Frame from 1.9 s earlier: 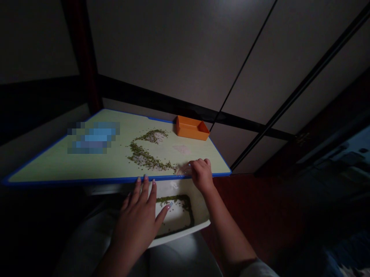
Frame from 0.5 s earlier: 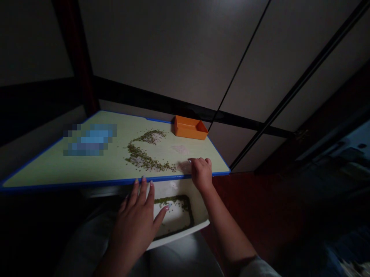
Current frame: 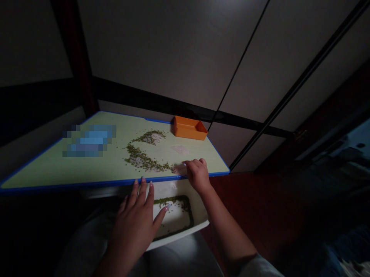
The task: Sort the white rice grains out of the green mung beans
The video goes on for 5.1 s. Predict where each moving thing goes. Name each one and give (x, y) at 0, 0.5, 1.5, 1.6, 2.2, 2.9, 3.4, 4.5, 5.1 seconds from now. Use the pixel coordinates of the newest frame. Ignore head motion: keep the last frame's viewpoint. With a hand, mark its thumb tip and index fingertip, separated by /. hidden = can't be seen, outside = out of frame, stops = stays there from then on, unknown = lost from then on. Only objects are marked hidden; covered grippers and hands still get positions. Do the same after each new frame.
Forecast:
small clear plastic scraper: (181, 168) (189, 166) (184, 166) (182, 167) (182, 169) (180, 169) (177, 169) (183, 166) (179, 169)
right hand: (187, 166)/(183, 164) (194, 162)/(191, 161) (190, 164)/(186, 163) (189, 165)/(184, 164) (187, 167)/(183, 165) (186, 166)/(182, 166) (183, 167)/(179, 166) (188, 166)/(185, 164) (187, 168)/(182, 167)

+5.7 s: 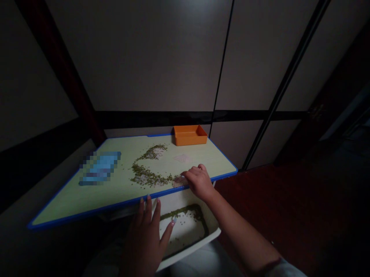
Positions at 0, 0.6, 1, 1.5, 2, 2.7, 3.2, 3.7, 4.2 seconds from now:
small clear plastic scraper: (180, 180) (180, 180) (185, 176) (183, 177) (182, 179) (178, 181) (179, 181) (185, 176) (186, 175)
right hand: (186, 177)/(182, 177) (183, 177)/(180, 176) (190, 174)/(186, 173) (188, 174)/(185, 174) (187, 176)/(183, 175) (184, 178)/(180, 178) (186, 177)/(182, 176) (191, 173)/(187, 172) (192, 172)/(189, 171)

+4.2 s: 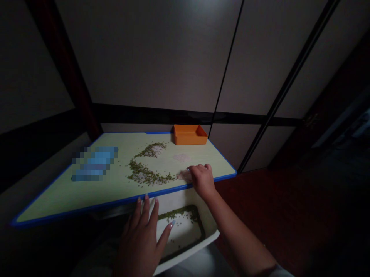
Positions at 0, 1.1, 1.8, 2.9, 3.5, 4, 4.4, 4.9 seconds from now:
small clear plastic scraper: (186, 175) (203, 164) (181, 186) (176, 196) (177, 194) (183, 182) (196, 157) (182, 165)
left hand: (168, 225)/(157, 203) (171, 219)/(164, 198) (140, 205)/(135, 220) (149, 202)/(150, 215) (148, 210)/(152, 212) (127, 211)/(123, 197) (157, 214)/(144, 195) (165, 213)/(152, 192)
right hand: (192, 172)/(188, 171) (208, 155)/(203, 163) (184, 183)/(186, 191) (181, 192)/(182, 196) (183, 186)/(183, 191) (191, 177)/(189, 183) (201, 156)/(199, 164) (186, 160)/(191, 167)

